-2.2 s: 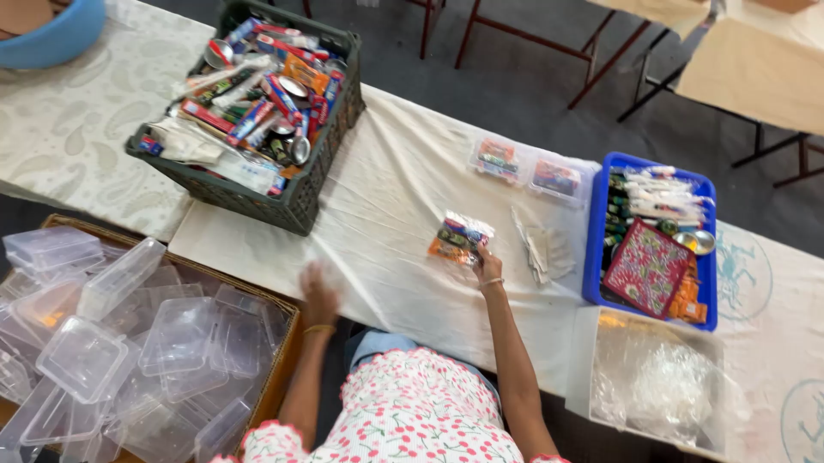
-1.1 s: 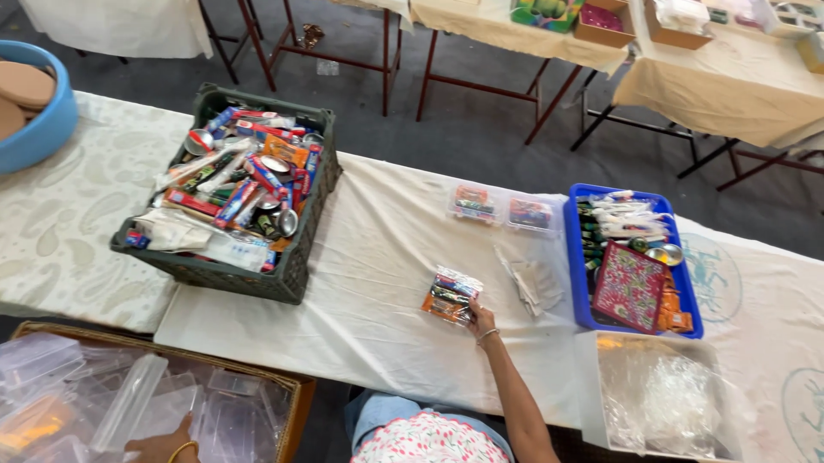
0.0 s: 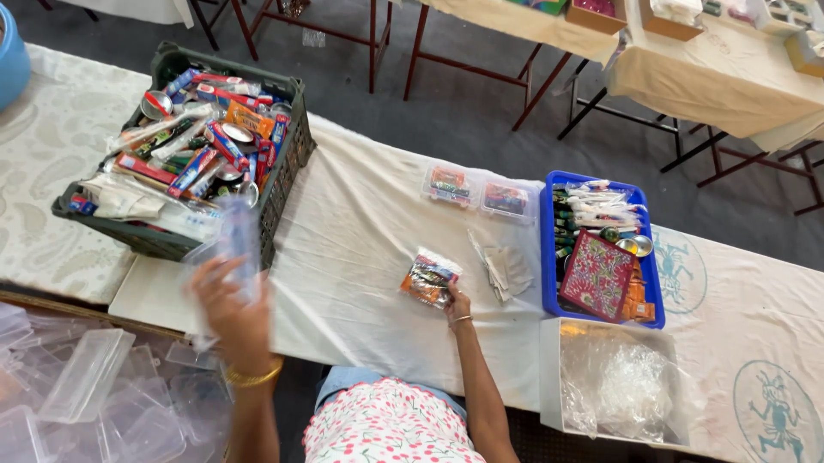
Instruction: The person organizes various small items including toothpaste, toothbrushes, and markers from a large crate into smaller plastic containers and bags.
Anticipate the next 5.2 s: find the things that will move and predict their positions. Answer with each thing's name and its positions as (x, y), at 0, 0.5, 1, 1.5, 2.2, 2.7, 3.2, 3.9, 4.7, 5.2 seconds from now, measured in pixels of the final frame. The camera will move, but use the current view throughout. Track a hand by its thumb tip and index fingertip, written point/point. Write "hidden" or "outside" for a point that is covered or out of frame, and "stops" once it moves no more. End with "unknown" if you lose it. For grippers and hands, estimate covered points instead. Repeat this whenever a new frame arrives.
clear bag of small toiletries: (430, 278) (504, 265) (484, 255) (445, 270) (434, 281) (441, 291) (437, 289) (434, 290) (428, 282) (430, 285)
clear hinged plastic box: (232, 257) (436, 260) (417, 262) (440, 270) (439, 271) (444, 275) (440, 273) (438, 273) (432, 270) (433, 281)
left hand: (266, 278)/(248, 274) (429, 296)/(422, 300) (418, 313)/(425, 283) (407, 296)/(415, 292) (407, 285)/(416, 272) (425, 293)/(442, 281) (422, 293)/(439, 282) (422, 294)/(439, 279) (408, 299)/(403, 294) (394, 274)/(396, 258)
right hand: (449, 281)/(445, 284) (521, 275)/(515, 269) (506, 264)/(500, 263) (469, 260)/(465, 264) (452, 276)/(448, 281) (449, 281)/(450, 292) (442, 307)/(449, 276) (449, 297)/(447, 275) (466, 270)/(473, 247) (475, 270)/(464, 278)

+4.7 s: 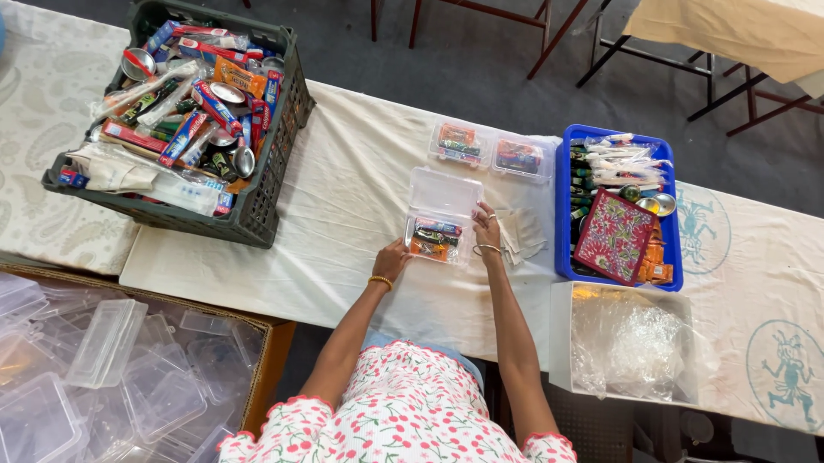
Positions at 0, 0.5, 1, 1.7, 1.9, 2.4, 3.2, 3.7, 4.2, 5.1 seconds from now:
clear bag of small toiletries: (434, 238) (436, 240) (439, 236) (440, 236) (441, 237) (439, 239) (441, 236) (443, 233) (436, 203) (517, 167)
clear hinged plastic box: (438, 225) (438, 237) (439, 236) (442, 236) (443, 236) (441, 238) (442, 235) (444, 232) (438, 202) (520, 165)
left hand: (414, 256)/(408, 251) (399, 231)/(400, 214) (422, 234)/(419, 215) (422, 241)/(418, 217) (421, 241)/(419, 218) (421, 244)/(419, 219) (418, 243)/(427, 230) (416, 240)/(426, 229) (422, 214)/(415, 212) (374, 269)/(374, 263)
right hand: (472, 225)/(480, 201) (482, 224)/(470, 233) (454, 259)/(463, 231) (452, 269)/(462, 230) (451, 269)/(462, 230) (452, 268)/(461, 232) (452, 269)/(461, 220) (447, 271)/(462, 217) (447, 231)/(492, 208) (530, 177)/(529, 185)

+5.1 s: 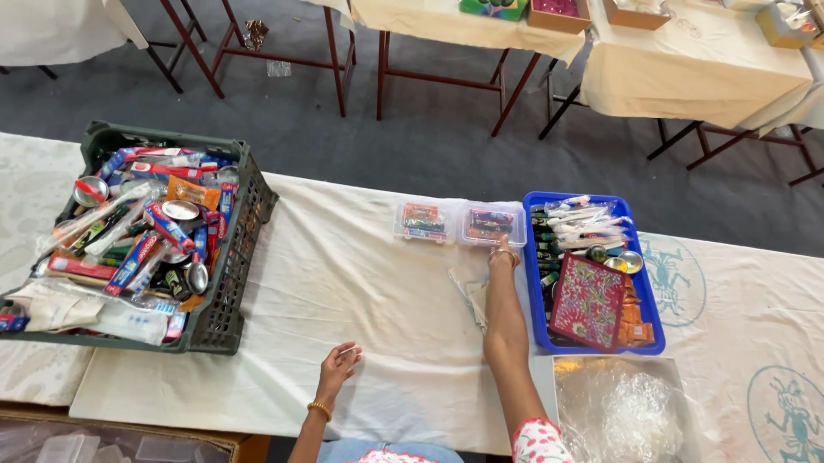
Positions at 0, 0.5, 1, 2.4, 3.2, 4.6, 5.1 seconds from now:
clear bag of small toiletries: (491, 225) (493, 224) (472, 222) stops
clear hinged plastic box: (493, 224) (496, 223) (475, 220) stops
small red and blue toothpaste box: hidden hidden hidden (329, 284) (385, 337) (366, 343) (366, 343)
small dark green bottle: hidden hidden hidden hidden hidden (214, 234) (381, 323)
left hand: (354, 349)/(355, 341) (371, 343)/(373, 337) (329, 323)/(327, 315) (333, 297)/(336, 276) (215, 221)/(215, 221) (218, 239)/(218, 240) (282, 247)/(287, 249)
right hand: (506, 231)/(507, 239) (506, 234)/(504, 242) (418, 295)/(424, 288) (380, 323)/(390, 301) (392, 315)/(384, 309) (373, 308)/(378, 283) (396, 318)/(398, 300)

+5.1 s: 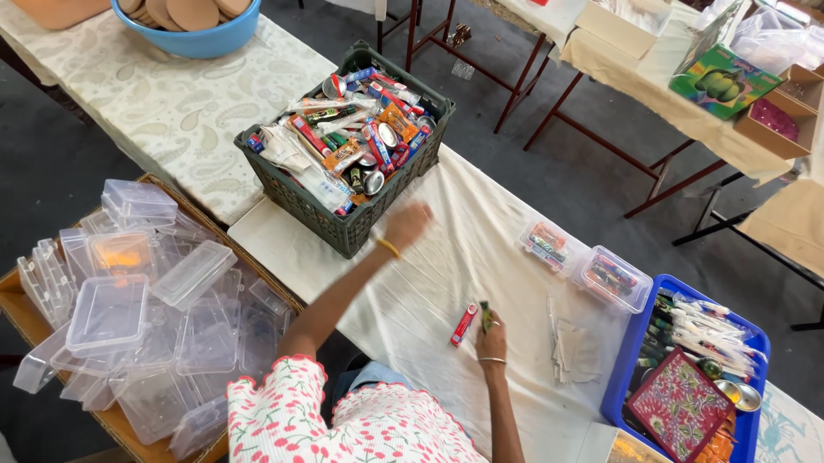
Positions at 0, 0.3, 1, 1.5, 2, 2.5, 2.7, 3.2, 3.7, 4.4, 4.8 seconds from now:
small dark green bottle: (487, 318) (499, 336) (501, 339) (525, 356) stops
small orange packet: (344, 156) (346, 152) (355, 119) (485, 277) (495, 306) (490, 315) (487, 315) (494, 311) (500, 308) (511, 303) (520, 294)
small white wiping cloth: (575, 350) (575, 350) (575, 350) (575, 350) (574, 336) (576, 342) (574, 339) (586, 334) (518, 290) (548, 288) (533, 289)
left hand: (426, 211)/(427, 215) (333, 136)/(332, 133) (355, 133)/(344, 133) (485, 285)/(482, 273) (491, 318)/(491, 304) (489, 317)/(488, 312) (487, 318)/(487, 313) (494, 315)/(494, 306) (497, 307)/(498, 309) (513, 300)/(518, 293) (509, 290)/(512, 291)
right hand: (482, 324)/(492, 309) (494, 347)/(506, 330) (491, 345)/(508, 332) (521, 367)/(544, 364) (551, 342)/(582, 335) (561, 352)/(595, 350) (560, 351)/(587, 350) (575, 345)/(593, 339) (515, 303)/(519, 281) (548, 289)/(533, 284) (517, 296)/(531, 291)

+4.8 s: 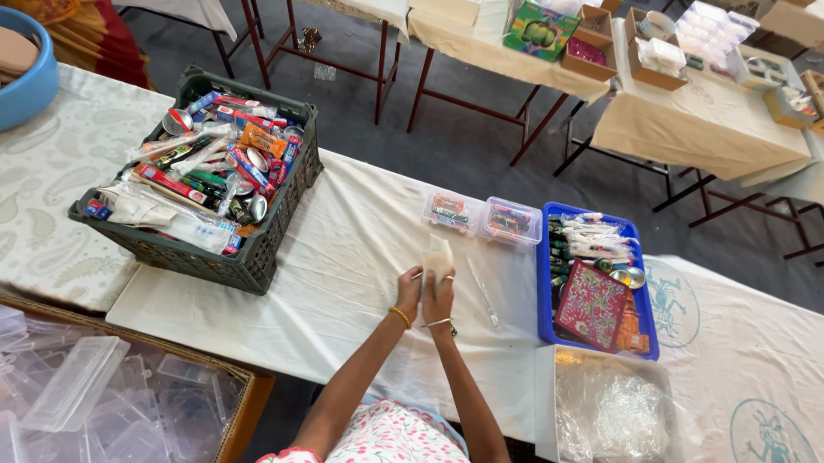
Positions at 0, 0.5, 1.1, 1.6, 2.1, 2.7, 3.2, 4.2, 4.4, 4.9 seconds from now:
small red and blue toothpaste box: (397, 322) (397, 322) (397, 322) (397, 322) (397, 322) (397, 322) (397, 322) (405, 311) (422, 287) (423, 278)
small orange packet: (436, 268) (441, 254) (432, 261) (434, 255) (437, 250) (445, 251) (452, 252) (350, 287) stops
small white wiping cloth: (438, 258) (454, 246) (436, 256) (440, 243) (450, 256) (462, 260) (450, 266) (444, 295) (421, 299) (432, 262)
left hand: (428, 269)/(431, 269) (445, 266)/(444, 255) (436, 259)/(443, 262) (434, 256)/(443, 250) (437, 260)/(438, 249) (450, 272)/(447, 284) (431, 274)/(436, 266) (407, 324)/(398, 307) (413, 302)/(414, 296) (425, 278)/(429, 280)
right hand: (431, 271)/(444, 262) (460, 252)/(453, 270) (441, 263)/(443, 246) (438, 259)/(452, 237) (443, 266)/(451, 257) (475, 260)/(458, 278) (452, 260)/(443, 260) (463, 292)/(452, 282) (434, 296)/(428, 291) (434, 267)/(432, 267)

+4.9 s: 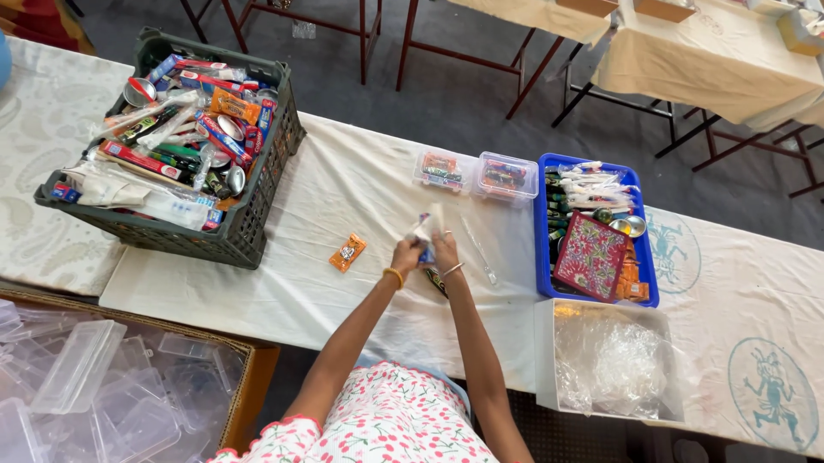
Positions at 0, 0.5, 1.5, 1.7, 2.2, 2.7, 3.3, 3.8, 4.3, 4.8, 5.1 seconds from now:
small red and blue toothpaste box: (424, 239) (418, 252) (407, 253) (402, 244) (384, 255) (375, 260) (374, 271) stops
small dark green bottle: (435, 279) (435, 279) (435, 279) (435, 279) (440, 272) (439, 269) (420, 237) (432, 251) (439, 267) (431, 244) (435, 257)
small white wiping cloth: (431, 224) (427, 225) (416, 239) (410, 247) (414, 278) (439, 262) (423, 245) (439, 237) (444, 239) (427, 243) (431, 238)
left hand: (425, 241)/(429, 242) (424, 233)/(434, 252) (412, 232)/(413, 243) (393, 226)/(394, 244) (393, 244)/(369, 247) (383, 255)/(368, 252) (411, 233)/(420, 232) (425, 245)/(438, 243) (437, 248)/(436, 259) (418, 241)/(420, 255) (424, 239)/(425, 270)
right hand: (434, 229)/(432, 229) (437, 224)/(429, 222) (417, 250)/(423, 242) (409, 262)/(414, 254) (422, 287)/(426, 280) (432, 287)/(439, 266) (423, 262)/(428, 257) (429, 248)/(444, 229) (446, 233)/(453, 239) (424, 245)/(424, 245) (450, 234)/(428, 246)

